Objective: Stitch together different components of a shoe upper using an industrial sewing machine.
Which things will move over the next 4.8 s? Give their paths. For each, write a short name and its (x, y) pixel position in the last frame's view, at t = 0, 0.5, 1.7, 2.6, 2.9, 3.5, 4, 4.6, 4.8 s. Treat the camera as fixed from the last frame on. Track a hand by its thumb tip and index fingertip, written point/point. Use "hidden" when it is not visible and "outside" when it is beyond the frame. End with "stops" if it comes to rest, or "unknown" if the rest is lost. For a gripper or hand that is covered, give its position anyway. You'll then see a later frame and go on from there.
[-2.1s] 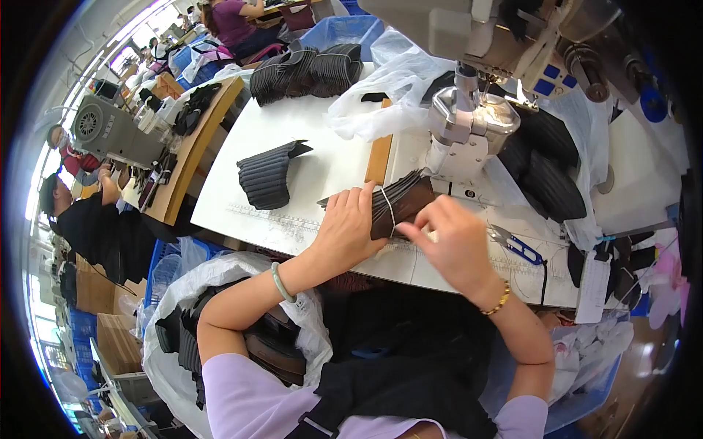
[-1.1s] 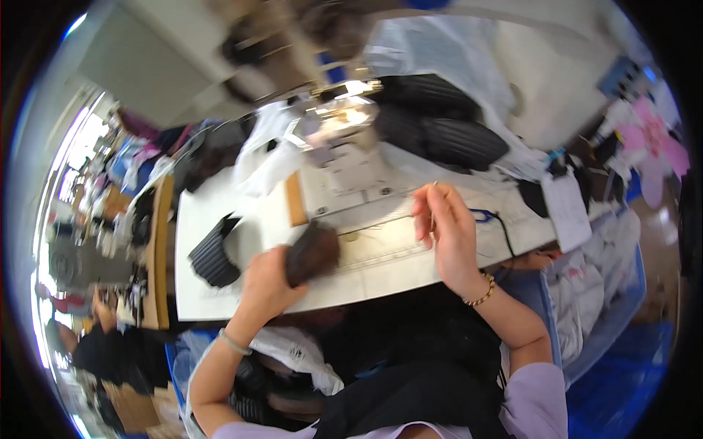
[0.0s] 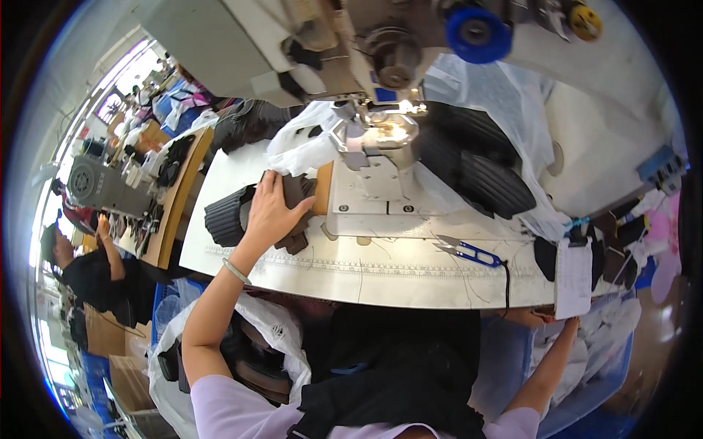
stack of brown leather strips: (292, 211) (311, 201) (283, 186) stops
curved brown leather strip: hidden hidden (318, 185) (385, 190) (345, 188) (358, 172) (358, 218) (362, 219) (382, 206)
black ribbed shoe panel: (494, 184) (494, 184) (504, 181) (418, 196) (405, 185) (417, 183) (423, 196) (408, 185) (413, 186)
left hand: (311, 201)/(276, 171) (338, 206)/(311, 173) (311, 190)/(306, 190) (385, 200)/(385, 192) (352, 199)/(346, 178) (338, 199)/(359, 152) (340, 192)/(357, 174) (340, 182)/(356, 167) (356, 187)/(376, 174)
right hand: (571, 272)/(570, 272) (592, 317)/(597, 309) (517, 204)/(539, 182) (434, 228)/(398, 176) (419, 183)/(403, 156) (414, 185)/(410, 165) (426, 196)/(416, 176) (412, 191)/(396, 173) (414, 188)/(394, 174)

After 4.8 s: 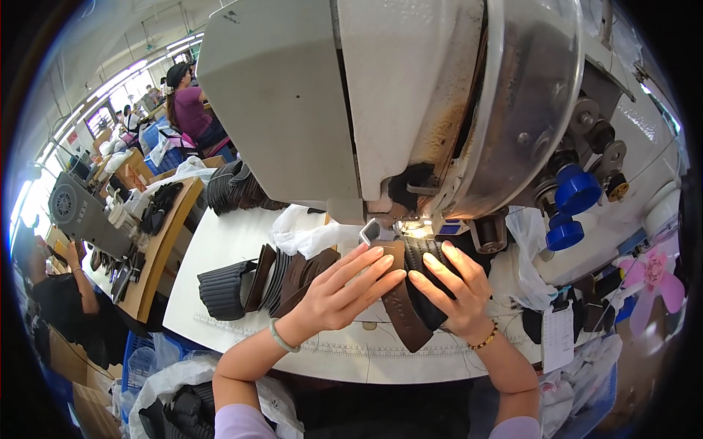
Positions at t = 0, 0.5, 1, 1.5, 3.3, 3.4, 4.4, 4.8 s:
curved brown leather strip: (400, 302) (397, 300) (408, 303) (410, 298) (411, 304) (411, 304) (418, 293) (411, 295)
black ribbed shoe panel: (426, 281) (429, 284) (433, 284) (433, 281) (428, 275) (428, 276) (423, 257) (422, 263)
left hand: (373, 282)/(397, 273) (371, 281)/(395, 266) (368, 278)/(398, 252) (374, 278)/(400, 252) (377, 284)/(396, 262) (378, 285)/(396, 262) (389, 281)/(403, 259) (384, 290)/(401, 269)

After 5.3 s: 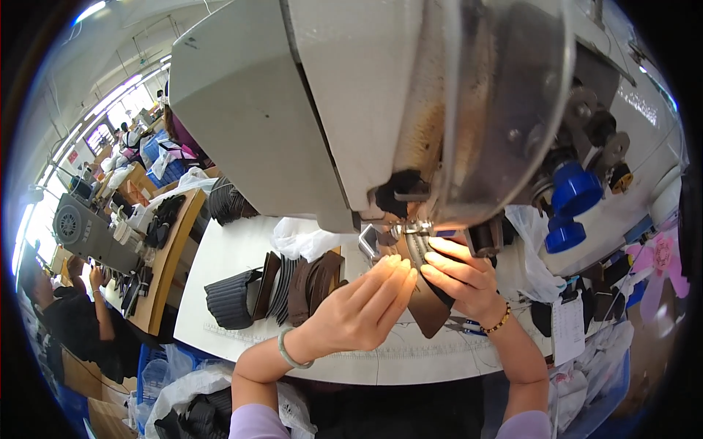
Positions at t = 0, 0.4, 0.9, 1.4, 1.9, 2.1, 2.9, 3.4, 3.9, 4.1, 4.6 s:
curved brown leather strip: (420, 294) (417, 287) (411, 281) (400, 272) (407, 283) (409, 283) (399, 250) (395, 245) (398, 246) (387, 238) (387, 235)
black ribbed shoe panel: (424, 256) (417, 249) (412, 244) (411, 254) (413, 248) (414, 248) (414, 248) (415, 246) (431, 249) (437, 246) (457, 247)
left hand: (385, 293)/(404, 272) (382, 286)/(400, 261) (382, 280)/(398, 256) (382, 274)/(396, 251) (375, 290)/(398, 269) (376, 293)/(398, 268) (388, 281)/(402, 263) (386, 277)/(396, 264) (393, 277)/(404, 267) (388, 267)/(399, 253) (394, 260)/(397, 252)
right hand: (429, 282)/(421, 273) (427, 278)/(419, 268) (422, 272)/(415, 262) (424, 272)/(417, 264) (426, 274)/(418, 268) (427, 271)/(418, 266) (421, 263)/(416, 261) (419, 265)/(427, 248) (432, 272)/(449, 242) (432, 263)/(445, 241) (437, 251)/(452, 221)

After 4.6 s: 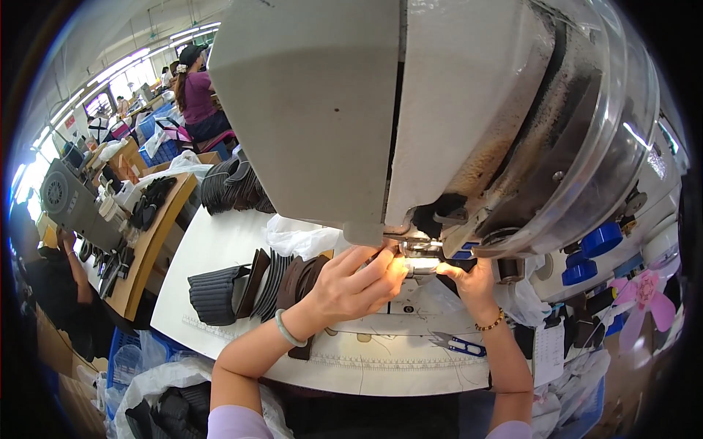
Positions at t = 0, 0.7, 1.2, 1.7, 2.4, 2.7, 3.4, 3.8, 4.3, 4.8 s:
curved brown leather strip: (389, 248) (384, 243) (372, 283) (361, 317) hidden hidden hidden hidden hidden hidden
black ribbed shoe panel: (456, 267) (452, 268) (468, 276) (366, 363) (210, 277) stops
curved brown leather strip: hidden hidden hidden hidden (314, 313) (314, 313) (336, 309) (384, 311) (376, 305) (375, 301)
black ribbed shoe panel: hidden hidden hidden hidden hidden hidden (442, 340) (409, 303) (492, 273) (427, 296)
left hand: (393, 273)/(398, 266) (391, 266)/(391, 259) (396, 263)/(385, 243) (332, 368)/(331, 357) (197, 264)/(175, 254) (233, 289)/(224, 280) (335, 310)/(333, 313) (374, 302)/(385, 299) (366, 271)/(364, 248) (341, 286)/(374, 262)
right hand: (432, 267)/(449, 240) (440, 259)/(440, 249) (473, 261)/(467, 239) (385, 377)/(385, 358) (484, 248)/(494, 215) (475, 243)/(485, 214) (441, 340)/(453, 318) (424, 328)/(414, 288) (484, 260)/(486, 241) (432, 297)/(425, 281)

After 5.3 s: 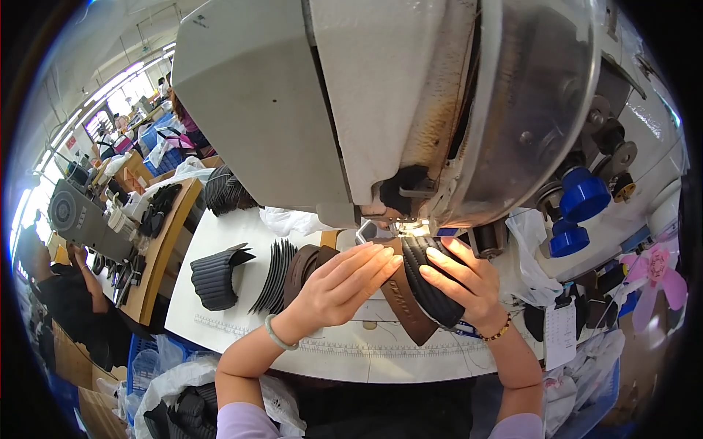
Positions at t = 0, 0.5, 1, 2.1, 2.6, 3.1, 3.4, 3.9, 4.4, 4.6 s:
curved brown leather strip: (404, 296) (409, 300) (412, 296) (415, 299) (410, 302) (417, 299) (415, 285) (409, 293) (415, 292) (415, 294)
black ribbed shoe panel: (433, 282) (434, 283) (436, 280) (430, 273) (427, 271) (429, 266) (429, 257) (422, 259) stops
left hand: (372, 279)/(393, 258) (367, 270)/(393, 250) (368, 271)/(396, 250) (386, 275)/(397, 260) (378, 283)/(395, 266) (376, 291)/(396, 268) (381, 278)/(396, 250) (378, 284)/(397, 261) (381, 290)/(402, 268) (382, 292)/(401, 270)
right hand: (438, 280)/(424, 268) (429, 280)/(426, 262) (428, 276)/(429, 262) (435, 282)/(431, 276) (429, 287)/(426, 277) (431, 290)/(426, 281) (427, 280)/(421, 267) (426, 280)/(421, 273) (426, 284)/(424, 276) (425, 290)/(424, 277)

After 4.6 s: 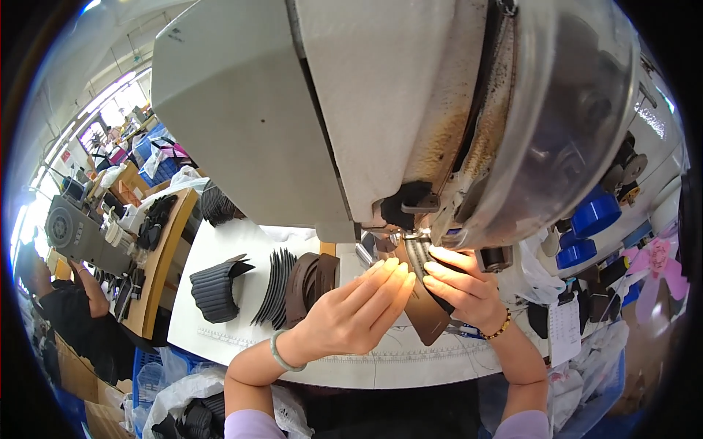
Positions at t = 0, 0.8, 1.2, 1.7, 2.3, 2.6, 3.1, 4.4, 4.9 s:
curved brown leather strip: (418, 299) (412, 294) (407, 284) (398, 272) (400, 272) (392, 260) (398, 254) (386, 239) (384, 236)
black ribbed shoe panel: (424, 263) (421, 254) (422, 249) (419, 258) (420, 255) (417, 255) (419, 252) (444, 247) (456, 250)
left hand: (386, 299)/(404, 276) (381, 291)/(400, 271) (381, 282)/(403, 258) (387, 283)/(394, 260) (376, 284)/(397, 261) (391, 279)/(397, 259) (390, 283)/(399, 272) (388, 270)/(396, 261) (390, 262)/(390, 251)
right hand: (429, 295)/(427, 282) (425, 285)/(416, 269) (433, 271)/(415, 257) (428, 272)/(420, 267) (432, 269)/(421, 257) (425, 269)/(416, 265) (422, 269)/(416, 266) (429, 265)/(447, 226) (441, 250)/(447, 224)

